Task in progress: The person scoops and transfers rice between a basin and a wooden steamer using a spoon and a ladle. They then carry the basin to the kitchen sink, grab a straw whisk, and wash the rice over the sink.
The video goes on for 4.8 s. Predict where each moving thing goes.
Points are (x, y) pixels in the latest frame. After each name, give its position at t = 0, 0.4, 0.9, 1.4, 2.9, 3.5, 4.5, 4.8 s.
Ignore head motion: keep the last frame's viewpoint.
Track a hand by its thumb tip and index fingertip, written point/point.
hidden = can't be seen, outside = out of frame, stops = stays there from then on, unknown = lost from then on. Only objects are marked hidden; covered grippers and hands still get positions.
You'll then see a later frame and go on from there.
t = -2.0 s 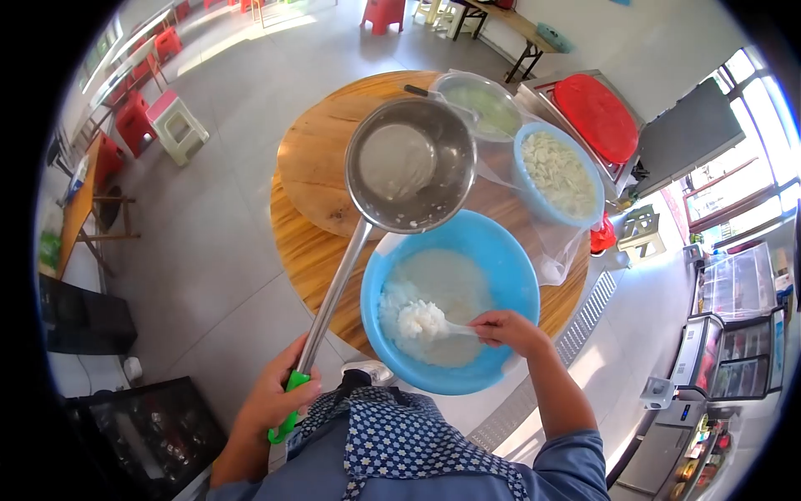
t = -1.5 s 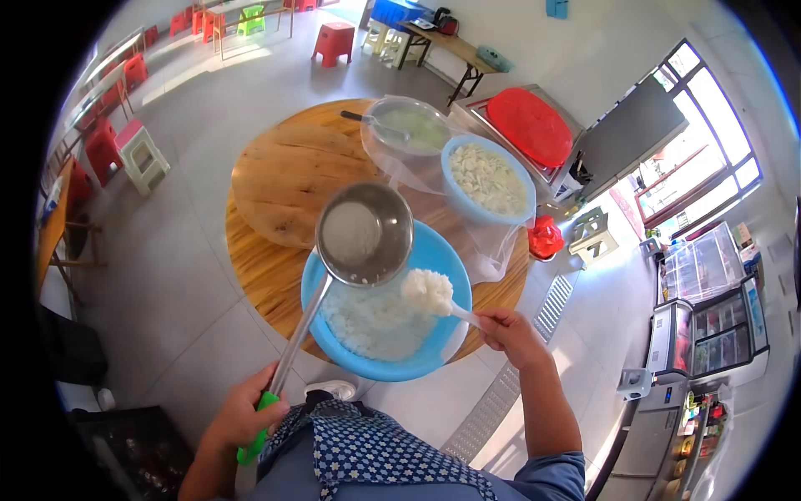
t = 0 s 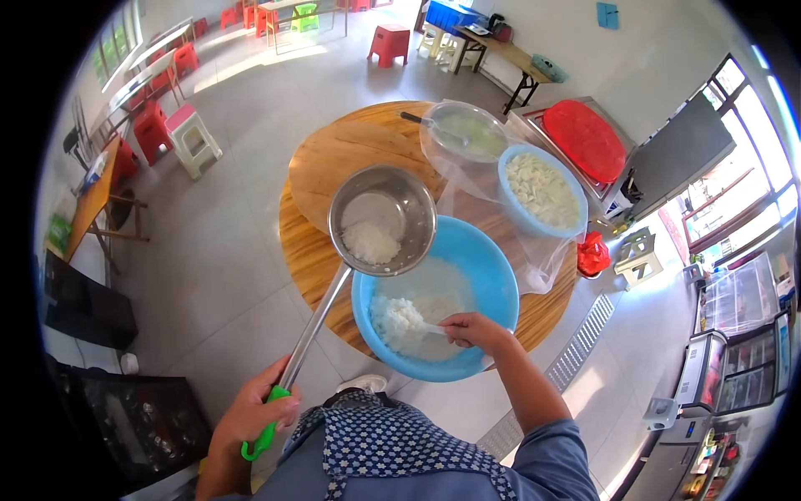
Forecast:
steel ladle with green grip: (368, 242) (373, 254) (397, 284) (359, 277) (387, 300) (357, 287) (347, 271) (348, 270)
white plastic rice spoon: (421, 324) (473, 309) (431, 262) (430, 292) (447, 275) (470, 315) (407, 317) (424, 301)
left hand: (296, 404)/(293, 358) (299, 409)/(297, 363) (318, 429)/(325, 386) (292, 439)/(293, 392) (300, 444)/(307, 402) (280, 446)/(282, 402) (270, 428)/(274, 385) (272, 424)/(274, 383)
right hand: (446, 331)/(438, 329) (501, 324)/(492, 319) (467, 309)/(457, 290) (455, 306)/(450, 296) (481, 309)/(472, 294) (498, 335)/(491, 324) (440, 337)/(424, 327) (461, 321)/(445, 307)

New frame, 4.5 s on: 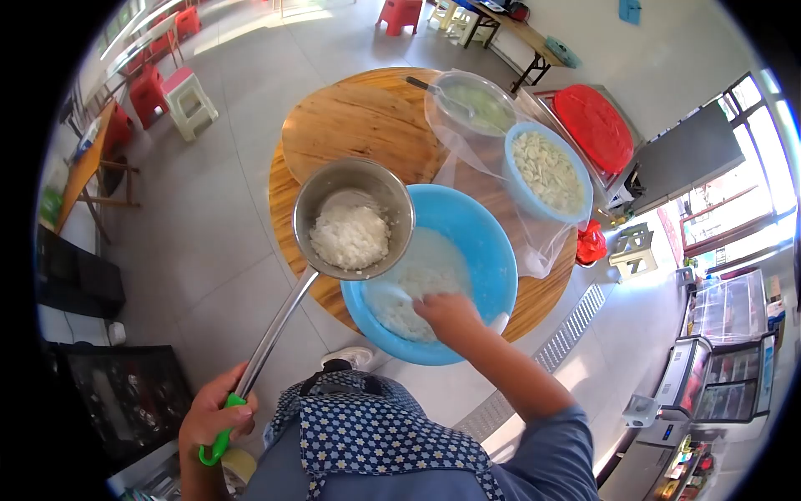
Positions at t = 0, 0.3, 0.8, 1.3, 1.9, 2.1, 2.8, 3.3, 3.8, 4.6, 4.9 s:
steel ladle with green grip: (337, 242) (338, 240) (339, 239) (333, 240) (343, 249) (355, 258) (353, 249) (346, 236) stops
white plastic rice spoon: (398, 293) (418, 278) (442, 313) (426, 310) (476, 296) (500, 278) (475, 292) (444, 275) (396, 293) (449, 323) (424, 323)
left hand: (247, 415)/(253, 365) (249, 410)/(253, 362) (247, 410)/(256, 362) (248, 413)/(257, 366) (255, 417)/(261, 367) (263, 421)/(271, 370) (268, 419)/(270, 366) (262, 409)/(266, 358) (260, 407)/(265, 357) (257, 402)/(267, 358) (258, 400)/(269, 357)
right hand: (432, 317)/(416, 305) (456, 301)/(440, 286) (474, 325)/(464, 317) (452, 317)/(440, 311) (507, 311)/(497, 304) (532, 298)/(520, 288) (499, 314)/(493, 304) (468, 305)/(459, 291) (433, 312)/(417, 300) (473, 336)/(471, 332) (441, 324)/(436, 322)

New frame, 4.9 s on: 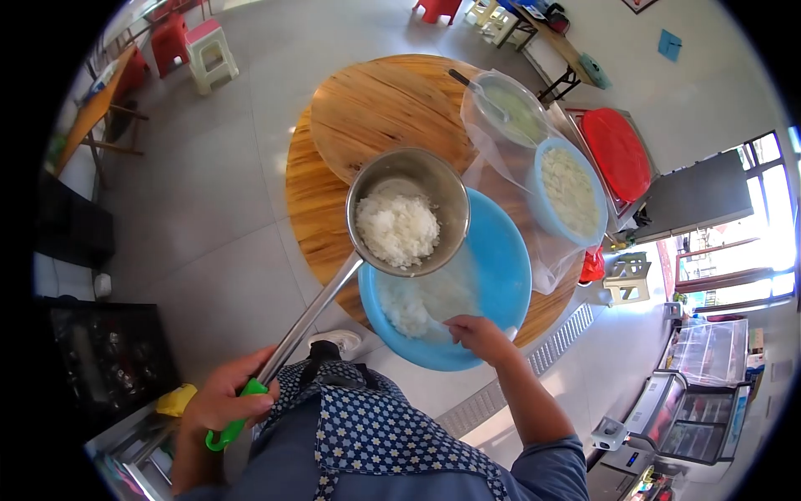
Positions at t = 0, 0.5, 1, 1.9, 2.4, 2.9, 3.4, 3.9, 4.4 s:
white plastic rice spoon: (436, 327) (434, 317) (488, 309) (499, 239) (461, 326) (439, 325) (469, 308) (428, 331) (436, 306)
left hand: (269, 404)/(279, 353) (271, 408)/(281, 353) (275, 411)/(281, 352) (280, 420)/(283, 364) (270, 411)/(276, 353) (266, 408)/(274, 354) (263, 406)/(274, 353) (262, 402)/(274, 353) (268, 408)/(276, 355)
right hand: (452, 331)/(447, 328) (459, 323)/(449, 319) (517, 330)/(507, 322) (519, 304)/(519, 284) (487, 358)/(476, 340) (481, 346)/(463, 331) (503, 345)/(491, 329) (445, 333)/(440, 329) (471, 318)/(462, 314)

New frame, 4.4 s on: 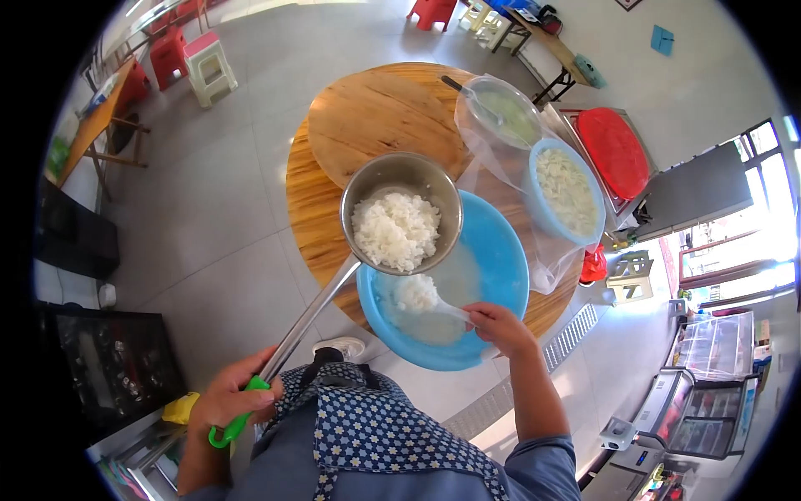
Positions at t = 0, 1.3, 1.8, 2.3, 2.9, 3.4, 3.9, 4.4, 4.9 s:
white plastic rice spoon: (437, 304) (483, 307) (429, 266) (437, 275) (457, 321) (425, 303) (432, 312) (467, 305) (479, 234)
left hand: (272, 399)/(280, 351) (268, 408)/(276, 355) (273, 407)/(276, 351) (272, 402)/(276, 348) (265, 397)/(275, 347) (280, 415)/(283, 359) (290, 419)/(292, 364) (288, 425)/(288, 366) (268, 424)/(282, 367)
right hand: (471, 315)/(462, 311) (498, 331)/(498, 326) (450, 295)/(440, 282) (461, 308)/(449, 289) (481, 333)/(478, 329) (453, 317)/(445, 312) (460, 329)/(453, 321) (501, 327)/(490, 320) (513, 292)/(508, 268)

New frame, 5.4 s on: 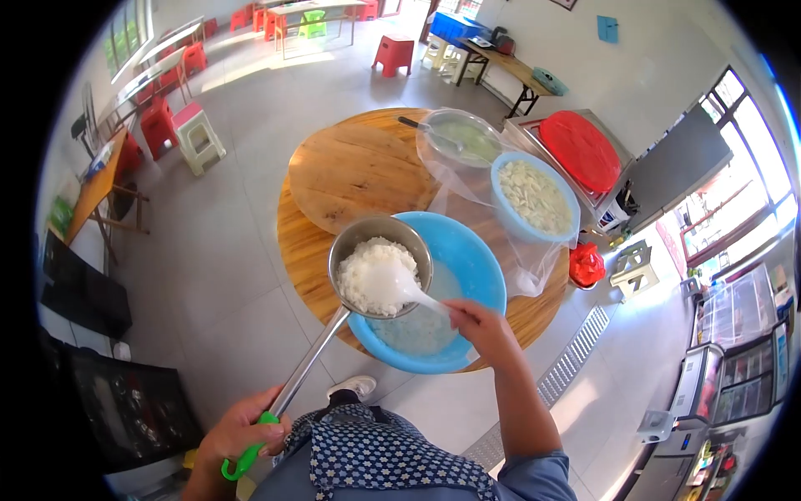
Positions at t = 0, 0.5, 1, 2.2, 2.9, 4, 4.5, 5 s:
steel ladle with green grip: (367, 286) (418, 289) (554, 295) hidden hidden hidden hidden hidden
white plastic rice spoon: (405, 289) (513, 291) (546, 436) outside outside outside outside hidden
left hand: (280, 433)/(290, 390) (309, 438)/(318, 388) (415, 367)/(430, 333) unknown
right hand: (453, 313)/(444, 304) (529, 349)/(521, 333) (527, 473)/(529, 462) outside outside outside outside unknown

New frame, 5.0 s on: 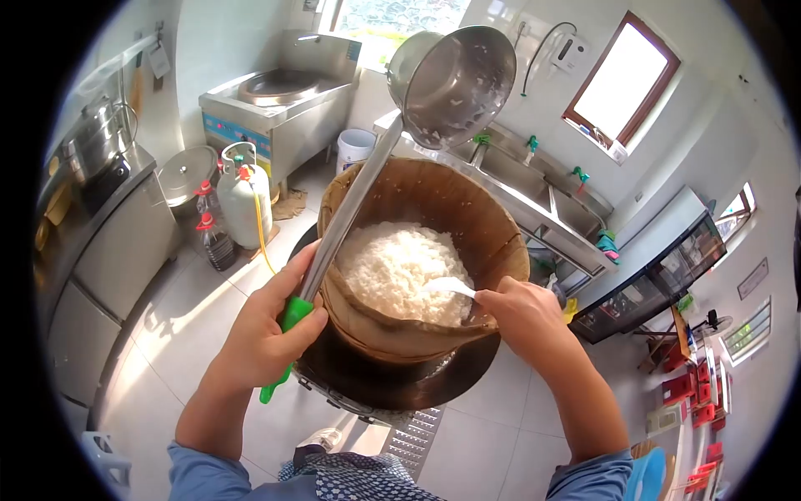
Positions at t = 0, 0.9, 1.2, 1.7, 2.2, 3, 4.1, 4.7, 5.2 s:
steel ladle with green grip: (429, 105) (408, 85) (424, 106) (435, 116) (434, 118) (437, 120) (438, 119) (443, 126) (447, 131)
white plastic rice spoon: (451, 286) (405, 215) (454, 241) (467, 268) (442, 300) (366, 263) (441, 236) (447, 279) (479, 257)
left hand: (321, 315)/(314, 244) (287, 257)/(297, 205) (304, 262)/(315, 209) (302, 271)/(316, 217) (306, 258)/(324, 214) (308, 245)/(326, 202) (306, 251)/(330, 209) unknown
right hand: (500, 308)/(486, 301) (423, 218)/(414, 212) (483, 244)/(477, 243) (494, 277)/(488, 274) (462, 313)/(458, 312) (415, 268)/(402, 264) (466, 264)/(463, 265) (487, 289)/(484, 290) (510, 263)/(504, 251)

